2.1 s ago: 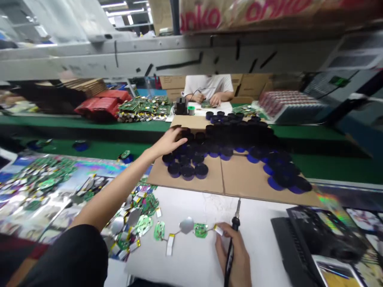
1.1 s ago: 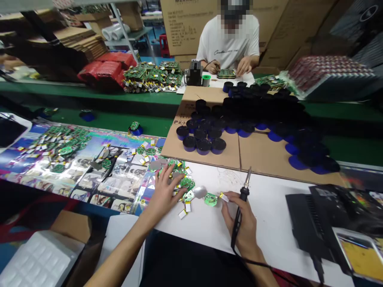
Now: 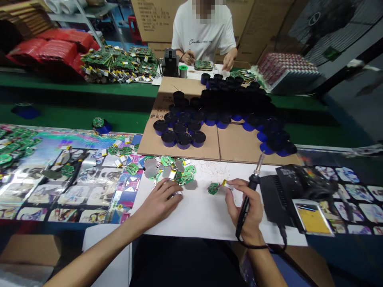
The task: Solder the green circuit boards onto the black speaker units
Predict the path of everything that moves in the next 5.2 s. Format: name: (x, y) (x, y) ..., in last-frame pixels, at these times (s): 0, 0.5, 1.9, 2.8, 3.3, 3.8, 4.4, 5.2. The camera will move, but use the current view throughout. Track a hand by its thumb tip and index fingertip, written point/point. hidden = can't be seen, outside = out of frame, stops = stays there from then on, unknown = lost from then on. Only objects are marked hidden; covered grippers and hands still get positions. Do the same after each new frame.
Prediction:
black soldering iron: (250, 191) (228, 197) (212, 186) (220, 204) (222, 192) (221, 191) (223, 191) (256, 215)
round green circuit board with battery: (214, 188) (206, 195) (198, 197) (201, 197) stops
black and blue speaker unit: (184, 140) (185, 140) (196, 198) (200, 197) stops
left hand: (178, 197)/(183, 199) (183, 150)/(181, 142) (193, 193)/(191, 195) (197, 196)/(196, 197) (199, 195)/(197, 197) (199, 196)/(199, 198) (199, 198)/(200, 199) (195, 201)/(198, 205)
right hand: (227, 191)/(234, 187) (211, 203)/(215, 195) (204, 196)/(198, 189) (207, 211)/(207, 207) (204, 199)/(211, 194) (206, 198)/(209, 195) (206, 199)/(212, 195) (237, 209)/(240, 206)

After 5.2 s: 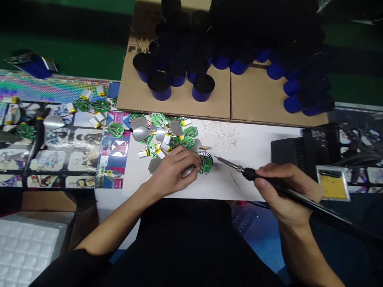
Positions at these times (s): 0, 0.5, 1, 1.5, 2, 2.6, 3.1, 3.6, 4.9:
black soldering iron: (278, 186) (257, 190) (254, 194) (253, 194) (275, 196) (231, 170) (233, 166) (262, 217) (244, 219)
right hand: (250, 177)/(256, 174) (236, 182)/(239, 181) (234, 189)/(233, 185) (233, 189)/(233, 185) (254, 185)/(263, 181) (205, 178)/(212, 168) (212, 174)/(216, 165) (244, 205)/(251, 197) (228, 204)/(228, 202)

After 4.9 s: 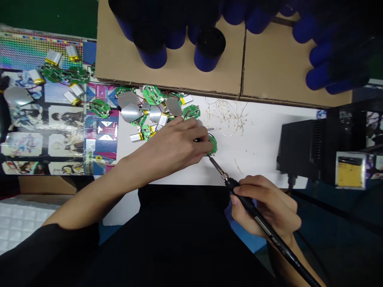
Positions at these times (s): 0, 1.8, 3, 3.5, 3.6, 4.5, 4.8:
black soldering iron: (251, 210) (263, 166) (273, 155) (231, 52) (237, 56) (252, 139) (282, 140)
round green circuit board with battery: (211, 145) (205, 145) outside hidden hidden hidden hidden
black and blue speaker unit: (209, 144) (199, 144) (26, 10) outside stops
black and blue speaker unit: (209, 49) (209, 49) (209, 49) (209, 45) (215, 51) (217, 157) (217, 157)
round green circuit board with battery: hidden hidden hidden hidden hidden (198, 113) (237, 129)
right hand: (232, 193)/(234, 191) (258, 161)/(260, 156) (261, 150)/(275, 140) (212, 60)/(209, 45) (216, 64)/(213, 52) (199, 151)/(234, 131) (225, 148)/(265, 132)

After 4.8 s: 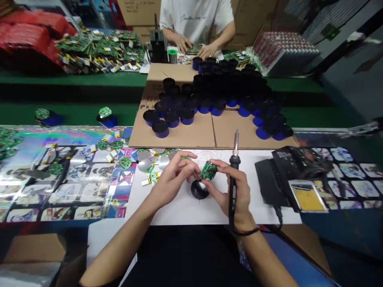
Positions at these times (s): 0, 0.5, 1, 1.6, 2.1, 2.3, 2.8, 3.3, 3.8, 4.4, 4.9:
black soldering iron: (233, 175) (245, 188) (241, 190) (224, 193) (225, 192) (222, 186) (229, 178) (227, 177) (227, 177) (231, 178) (227, 179)
black and blue speaker unit: (199, 189) (201, 189) (204, 184) (208, 185) (209, 182) (207, 178) stops
round green circuit board with battery: (208, 171) (223, 183) (221, 185) (208, 189) (208, 186) (207, 180) stops
left hand: (197, 169)/(196, 162) (197, 199)/(213, 182) (208, 194)/(208, 178) (207, 178)/(207, 179) (209, 180)/(207, 181) (204, 183)/(202, 185) (204, 183)/(204, 183) stops
right hand: (206, 183)/(220, 171) (220, 194)/(230, 182) (220, 195)/(227, 183) (209, 197)/(211, 187) (209, 193)/(210, 184) (208, 188)/(207, 179) (212, 182)/(216, 176) (207, 181)/(214, 174) (207, 181)/(215, 174) (212, 183)/(216, 176) (208, 184)/(212, 178)

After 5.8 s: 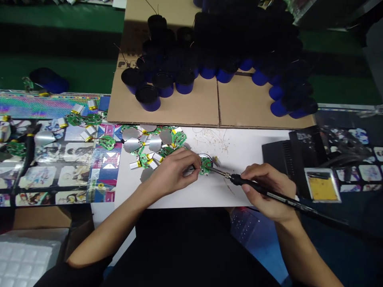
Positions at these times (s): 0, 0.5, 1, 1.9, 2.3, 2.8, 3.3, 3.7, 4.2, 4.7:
black soldering iron: (259, 187) (251, 187) (252, 185) (225, 169) (224, 170) (264, 209) (241, 222) (239, 222) (247, 227) (270, 198)
right hand: (240, 183)/(243, 179) (237, 186)/(236, 182) (236, 183)/(237, 180) (205, 172)/(207, 165) (206, 174)/(207, 168) (255, 205)/(259, 190) (228, 210)/(228, 203) (227, 210)/(225, 202) (236, 214)/(234, 207) (252, 187)/(274, 182)

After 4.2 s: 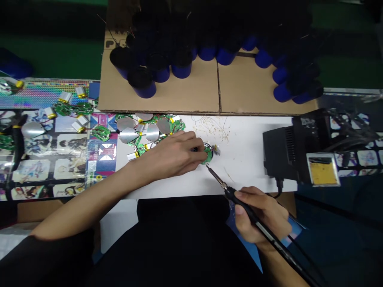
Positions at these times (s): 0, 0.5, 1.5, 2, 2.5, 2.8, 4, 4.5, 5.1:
black soldering iron: (248, 212) (272, 183) (197, 142) (225, 155) (269, 160) (250, 164) (230, 178) (222, 174) (232, 159)
black and blue speaker unit: (205, 153) (207, 153) (40, 56) (8, 45) stops
round green circuit board with battery: (206, 155) (209, 155) (34, 46) outside stops
black and blue speaker unit: (142, 82) (142, 82) (142, 82) (138, 80) (186, 153) (200, 159) (207, 157) (200, 156) (201, 156)
round green circuit board with battery: hidden hidden (175, 148) (202, 159) (231, 145) (220, 153) (206, 162) (200, 162) (201, 161)
left hand: (201, 160)/(200, 161) (200, 160)/(199, 160) (59, 63)/(37, 54) (143, 93)/(133, 81) (184, 164)/(181, 150) (195, 172)/(208, 153) (205, 149)/(198, 152) (199, 158)/(194, 160) (198, 159)/(196, 160)
right hand: (237, 201)/(236, 193) (253, 174)/(277, 168) (184, 148)/(182, 145) (207, 160)/(209, 152) (234, 158)/(246, 154) (224, 166)/(230, 159) (211, 177)/(212, 177) (206, 174)/(203, 173) (204, 161)/(216, 156)

